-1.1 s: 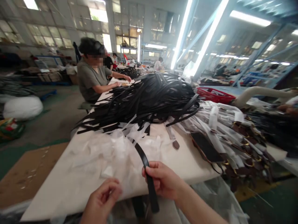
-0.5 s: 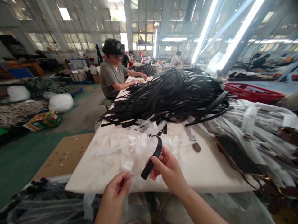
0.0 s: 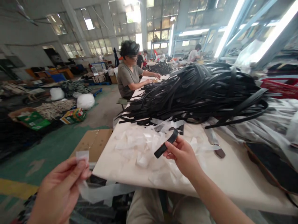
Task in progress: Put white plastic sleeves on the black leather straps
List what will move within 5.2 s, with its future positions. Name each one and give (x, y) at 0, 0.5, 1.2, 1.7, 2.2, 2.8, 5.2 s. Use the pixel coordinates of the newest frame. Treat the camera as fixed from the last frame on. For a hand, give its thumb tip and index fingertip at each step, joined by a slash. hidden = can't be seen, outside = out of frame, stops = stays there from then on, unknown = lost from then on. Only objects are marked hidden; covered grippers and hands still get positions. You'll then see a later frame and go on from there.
black leather strap: (169, 143) (165, 151) (156, 160) (160, 153) (188, 128) (171, 150) outside
translucent white plastic sleeve: (93, 190) (115, 175) (113, 185) (127, 188) (125, 150) (137, 188) hidden
left hand: (93, 166)/(85, 159) (147, 173)/(138, 183) (150, 175)/(150, 183) (148, 161)/(148, 166) (170, 142)/(167, 146) (160, 157)/(160, 159) (138, 202)/(137, 203)
right hand: (165, 143)/(167, 142) (160, 152)/(162, 150) (146, 177)/(150, 169) (168, 142)/(166, 146) (210, 109)/(208, 111) (177, 138)/(181, 140) outside/(169, 221)

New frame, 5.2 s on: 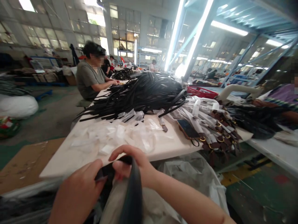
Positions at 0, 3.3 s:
right hand: (117, 155)/(119, 158) (192, 217)/(186, 217)

